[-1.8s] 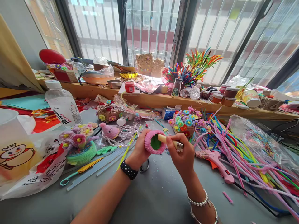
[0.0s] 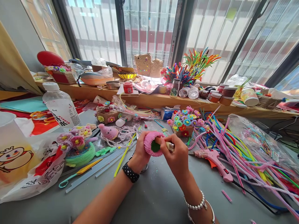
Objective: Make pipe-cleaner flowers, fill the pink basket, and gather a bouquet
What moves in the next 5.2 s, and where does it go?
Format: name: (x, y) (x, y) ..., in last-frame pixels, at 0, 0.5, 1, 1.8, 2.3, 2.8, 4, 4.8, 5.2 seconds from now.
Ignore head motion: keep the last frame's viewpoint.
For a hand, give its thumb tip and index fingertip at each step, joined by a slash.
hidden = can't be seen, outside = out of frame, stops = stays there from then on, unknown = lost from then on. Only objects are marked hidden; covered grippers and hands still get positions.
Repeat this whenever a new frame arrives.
small pink pipe-cleaner basket with green base: (154, 144) (154, 143) (155, 143) (157, 151) (160, 149) (176, 180) stops
cream-colored stick-shaped lighter: (168, 146) (166, 144) (165, 143) (181, 136) (175, 146) (180, 160) (178, 156) (183, 166) (183, 167)
left hand: (150, 131)/(153, 134) (151, 131)/(154, 134) (153, 132)/(155, 135) (157, 134)/(158, 139) (159, 134)/(164, 143) (183, 164)/(179, 175) (175, 184)/(177, 179) (179, 183)/(176, 181) (179, 183)/(175, 180)
right hand: (162, 140)/(163, 144) (164, 139)/(165, 145) (159, 142)/(160, 144) (182, 133)/(181, 134) (168, 143)/(167, 144) (177, 166)/(174, 168) (178, 158)/(176, 157) (184, 154)/(177, 157) (171, 104)/(169, 105)

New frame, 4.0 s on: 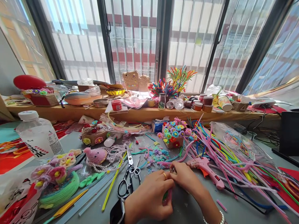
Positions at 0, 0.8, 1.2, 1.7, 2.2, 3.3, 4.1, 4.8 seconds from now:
cream-colored stick-shaped lighter: (172, 170) (178, 180) stops
white paper tissue: hidden hidden (158, 120) (158, 120) (158, 118) (155, 152) (157, 160) (163, 161)
left hand: (170, 204)/(173, 198) (175, 202)/(172, 201) (175, 203)/(171, 199) (176, 199)/(171, 196) (176, 199)/(172, 195) (145, 154)/(148, 149) (146, 158)/(148, 151) (145, 153)/(148, 148)
right hand: (172, 173)/(171, 172) (178, 167)/(172, 172) (159, 118)/(158, 119) (160, 122)/(160, 120) (155, 116)/(156, 113) (165, 155)/(157, 148) (173, 149)/(168, 143) (181, 142)/(168, 144)

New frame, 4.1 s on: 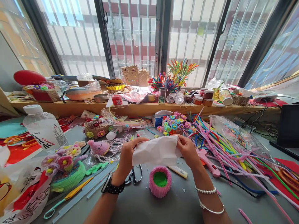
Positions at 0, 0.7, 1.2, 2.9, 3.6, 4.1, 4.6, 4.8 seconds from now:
white paper tissue: (156, 151) (162, 151) (160, 146) (151, 149) (153, 149) (157, 142) stops
left hand: (146, 148)/(148, 142) (145, 144)/(148, 139) (140, 134)/(152, 135) (139, 136)/(143, 133) (142, 136)/(145, 137) (146, 140)/(145, 143) (141, 139)/(144, 139) (140, 140)/(144, 143)
right hand: (172, 140)/(167, 135) (179, 134)/(167, 136) (171, 140)/(168, 138) (174, 136)/(167, 140) (166, 142)/(166, 144) (169, 142)/(165, 140) (173, 143)/(171, 143) (176, 140)/(176, 145)

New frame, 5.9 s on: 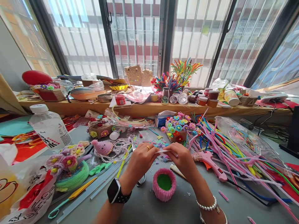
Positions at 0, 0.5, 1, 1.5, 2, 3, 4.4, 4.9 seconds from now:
white paper tissue: (162, 151) (164, 152) (166, 147) (166, 149) (163, 152) (165, 167) (159, 164) (164, 163)
left hand: (159, 153)/(158, 153) (158, 152)/(157, 153) (148, 148)/(155, 149) (151, 149)/(160, 153) (160, 155)/(166, 151) (165, 171)/(162, 171) (155, 166)/(154, 168) (157, 170)/(162, 171)
right hand: (166, 151)/(163, 151) (173, 152)/(173, 155) (182, 146)/(181, 147) (175, 149)/(170, 145) (165, 153)/(164, 154) (168, 166)/(168, 168) (164, 165)/(163, 164) (165, 162)/(163, 160)

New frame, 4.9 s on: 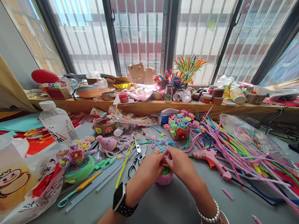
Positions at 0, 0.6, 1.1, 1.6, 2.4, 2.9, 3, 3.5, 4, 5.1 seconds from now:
small pink pipe-cleaner basket with green base: (164, 175) (164, 172) (165, 167) (164, 168) (161, 168) (163, 166) (163, 167) (165, 171) (165, 171) (167, 153)
white paper tissue: (166, 159) (163, 164) (164, 160) (162, 159) (163, 163) (163, 166) (163, 167) hidden hidden (167, 159)
left hand: (160, 166)/(165, 167) (159, 160)/(157, 163) (160, 154)/(158, 155) (159, 158)/(158, 158) (157, 163)/(154, 162) (158, 160)/(155, 161) (158, 160)/(155, 160) (160, 156)/(162, 158) (162, 156)/(164, 156) (161, 151)/(159, 151)
right hand: (168, 159)/(166, 157) (168, 160)/(166, 160) (172, 157)/(171, 155) (167, 157)/(166, 158) (166, 158)/(163, 160) (164, 157)/(164, 158) (166, 158)/(166, 159) (168, 156)/(167, 158) (170, 158)/(168, 158) (169, 150)/(170, 152)

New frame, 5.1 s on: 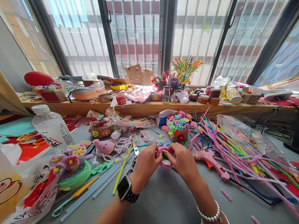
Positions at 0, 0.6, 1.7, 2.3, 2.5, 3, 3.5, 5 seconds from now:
small pink pipe-cleaner basket with green base: (165, 157) (164, 151) (163, 150) (162, 150) (161, 150) (163, 150) (165, 151) (167, 147)
white paper tissue: (166, 162) (165, 157) (166, 156) (163, 155) (162, 154) (164, 155) (166, 156) (166, 142)
left hand: (160, 153)/(158, 154) (158, 150)/(156, 152) (159, 151)/(157, 143) (156, 149)/(156, 142) (155, 149)/(154, 142) (157, 150)/(156, 142) (160, 151)/(158, 142) (168, 158)/(170, 154)
right hand: (168, 152)/(168, 154) (168, 146)/(168, 149) (168, 146)/(166, 145) (168, 146)/(168, 148) (167, 147)/(167, 147) (168, 146)/(169, 147) (170, 147)/(168, 147) (173, 145)/(172, 141)

